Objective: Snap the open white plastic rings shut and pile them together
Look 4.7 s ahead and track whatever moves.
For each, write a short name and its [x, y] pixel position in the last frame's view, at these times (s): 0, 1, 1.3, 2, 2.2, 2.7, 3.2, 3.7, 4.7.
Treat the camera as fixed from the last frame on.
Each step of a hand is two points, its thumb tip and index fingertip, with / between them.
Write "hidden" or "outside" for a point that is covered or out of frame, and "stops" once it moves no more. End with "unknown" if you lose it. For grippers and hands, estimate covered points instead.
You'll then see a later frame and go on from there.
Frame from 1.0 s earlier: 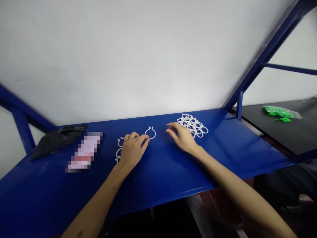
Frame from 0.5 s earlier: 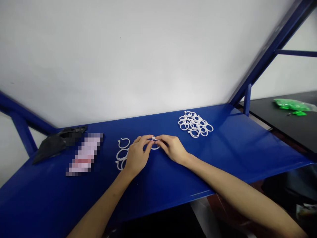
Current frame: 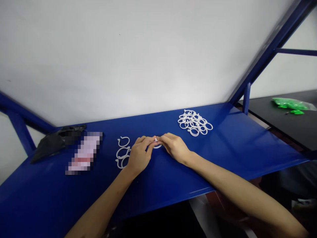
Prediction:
white plastic snap ring: [124, 141] [124, 141] [124, 141] [124, 141] [124, 141] [134, 141] [144, 140] [154, 139] [156, 144]
left hand: [155, 142]/[156, 141] [153, 137]/[154, 135] [150, 135]/[151, 134] [153, 141]/[154, 141] [155, 141]/[156, 142] [136, 136]/[128, 135] [132, 138]/[129, 141] [157, 144]/[157, 147] [154, 141]/[155, 141]
right hand: [159, 142]/[157, 143] [157, 137]/[157, 139] [158, 134]/[158, 137] [158, 143]/[158, 147] [159, 143]/[157, 146] [190, 120]/[188, 121] [186, 120]/[186, 121] [157, 140]/[158, 142] [159, 144]/[159, 146]

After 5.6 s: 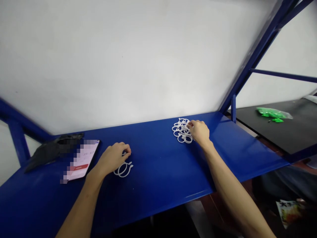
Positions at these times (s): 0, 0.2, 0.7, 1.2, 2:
white plastic snap ring: hidden hidden [131, 154] [147, 149] [172, 124]
left hand: [129, 153]/[130, 155] [128, 149]/[130, 151] [130, 148]/[133, 148] [148, 145]/[145, 139] [135, 143]/[136, 139]
right hand: [188, 124]/[188, 125] [187, 123]/[186, 123] [153, 154]/[151, 151] [152, 149]/[151, 147] [173, 123]/[172, 122]

